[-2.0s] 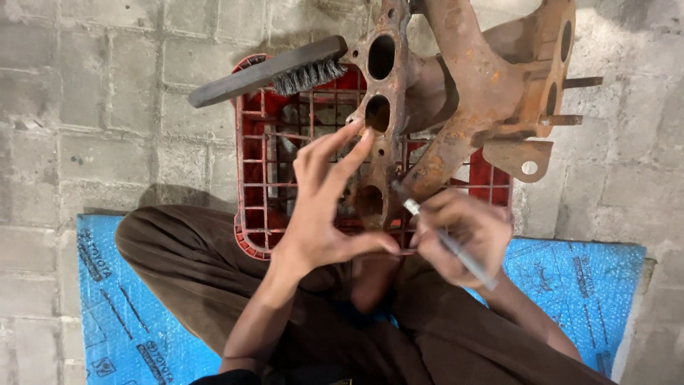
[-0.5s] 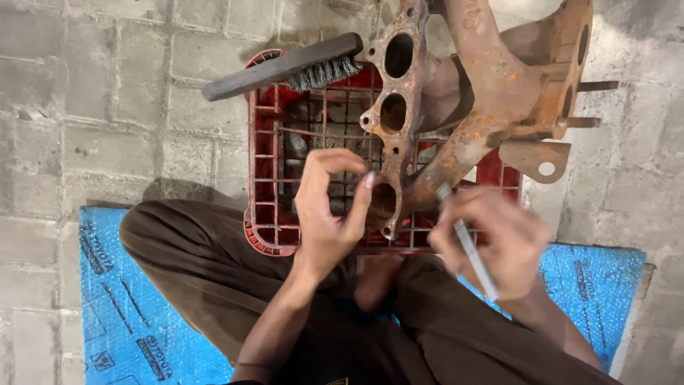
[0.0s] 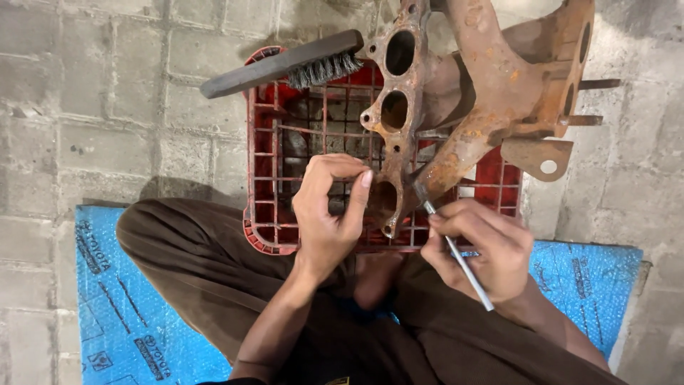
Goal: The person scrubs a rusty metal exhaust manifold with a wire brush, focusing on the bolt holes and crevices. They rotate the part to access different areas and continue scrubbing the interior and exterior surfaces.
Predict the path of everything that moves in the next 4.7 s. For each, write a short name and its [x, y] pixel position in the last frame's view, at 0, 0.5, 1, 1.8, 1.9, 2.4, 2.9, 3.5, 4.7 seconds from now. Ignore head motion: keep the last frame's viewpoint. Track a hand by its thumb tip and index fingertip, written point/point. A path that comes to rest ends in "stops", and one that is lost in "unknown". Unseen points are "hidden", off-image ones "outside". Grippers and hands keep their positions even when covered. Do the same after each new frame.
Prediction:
small silver-handled wire brush: [453, 247] [444, 237] [527, 226] [486, 250] [523, 222] [518, 230] [482, 250] [482, 229] [497, 226]
left hand: [365, 172]/[364, 170] [368, 171]/[373, 151] [378, 179]/[380, 163] [372, 178]/[382, 160] [370, 177]/[382, 160] [373, 177]/[382, 159] [377, 178]/[384, 161] [376, 180]/[383, 164] [380, 187]/[384, 170]
right hand: [433, 224]/[443, 234] [426, 218]/[430, 223] [494, 214]/[495, 199] [444, 209]/[443, 212] [479, 185]/[475, 196] [477, 180]/[480, 190] [422, 222]/[423, 222] [439, 196]/[441, 202] [476, 180]/[485, 188]

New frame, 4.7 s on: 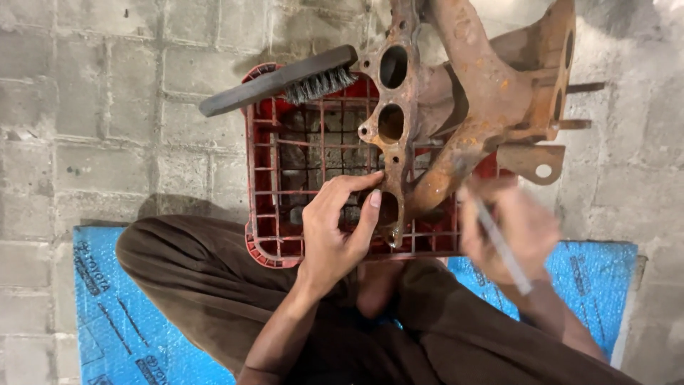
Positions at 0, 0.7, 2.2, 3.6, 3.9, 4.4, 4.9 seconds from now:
small silver-handled wire brush: [493, 229] [482, 244] [468, 260] [465, 268] [471, 267] [472, 264] [467, 268]
left hand: [377, 195]/[381, 178] [409, 240]/[366, 152] [368, 230]/[381, 145] [420, 229]/[386, 148] [415, 227]/[385, 149] [397, 217]/[387, 149] [373, 221]/[390, 137]
right hand: [470, 185]/[479, 192] [457, 188]/[462, 189] [446, 237]/[451, 236] [450, 237]/[445, 239] [446, 237]/[444, 229] [450, 228]/[445, 239] [432, 235]/[432, 233]

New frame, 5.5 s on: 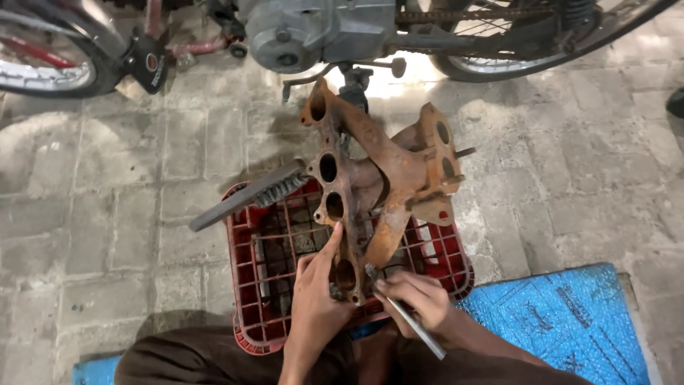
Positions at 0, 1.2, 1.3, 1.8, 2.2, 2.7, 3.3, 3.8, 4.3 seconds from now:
small silver-handled wire brush: [404, 313] [442, 283] [454, 280] [436, 277] [438, 285] stops
left hand: [348, 298]/[335, 226] [377, 315]/[331, 230] [377, 311]/[331, 234] [359, 314]/[350, 298] [354, 305]/[349, 300] [351, 297]/[347, 296] [345, 305]/[344, 301] [345, 299]/[346, 295] [343, 292]/[344, 288]
right hand: [386, 290]/[386, 292] [409, 275]/[409, 269] [416, 260]/[421, 257] [406, 267]/[408, 263] [407, 279]/[409, 273] [405, 275]/[404, 273] stops

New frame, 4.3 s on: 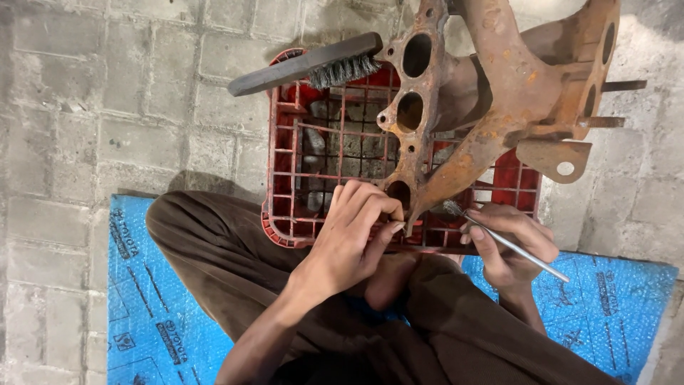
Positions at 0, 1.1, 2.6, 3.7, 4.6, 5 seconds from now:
small silver-handled wire brush: [507, 243] [510, 240] [491, 219] [498, 223] [486, 236] [480, 233]
left hand: [399, 221]/[401, 217] [409, 230]/[400, 226] [415, 250]/[394, 155] [423, 251]/[399, 156] stops
right hand: [472, 222]/[471, 216] [485, 224]/[492, 219] [457, 201]/[465, 202] [459, 201]/[465, 202] [456, 211]/[462, 219] [461, 211]/[462, 218]

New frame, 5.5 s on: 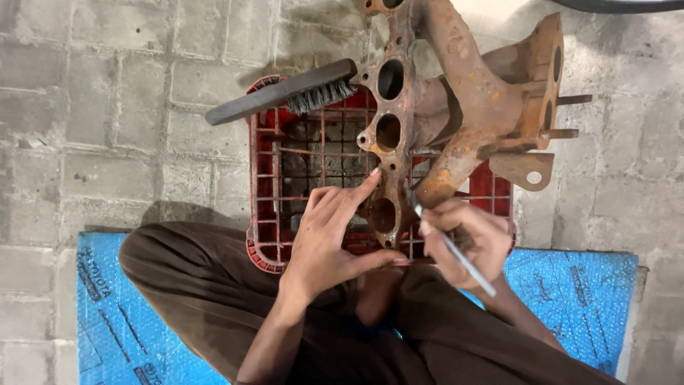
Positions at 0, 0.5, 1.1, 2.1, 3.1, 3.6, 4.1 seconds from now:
small silver-handled wire brush: [450, 244] [448, 249] [470, 258] [454, 255] [456, 255] [545, 220] [533, 225]
right hand: [430, 224]/[434, 226] [437, 224]/[434, 226] [449, 227]/[448, 229] [438, 233]/[442, 233] [442, 237]/[441, 240] [516, 203]/[521, 210] [497, 196]/[504, 204]

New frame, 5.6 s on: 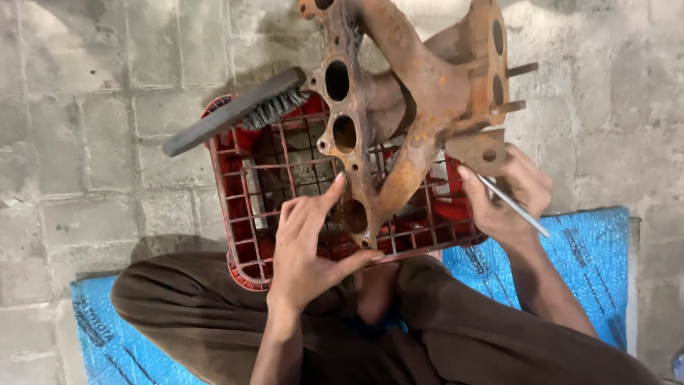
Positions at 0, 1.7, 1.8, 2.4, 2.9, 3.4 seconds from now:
small silver-handled wire brush: [506, 198] [482, 223] [510, 203] [490, 219] [501, 209] [488, 209]
right hand: [461, 170]/[464, 182] [443, 202]/[451, 203] [468, 172]/[478, 191] [457, 201]/[456, 205] [467, 189]/[472, 189] [473, 194]/[483, 201]

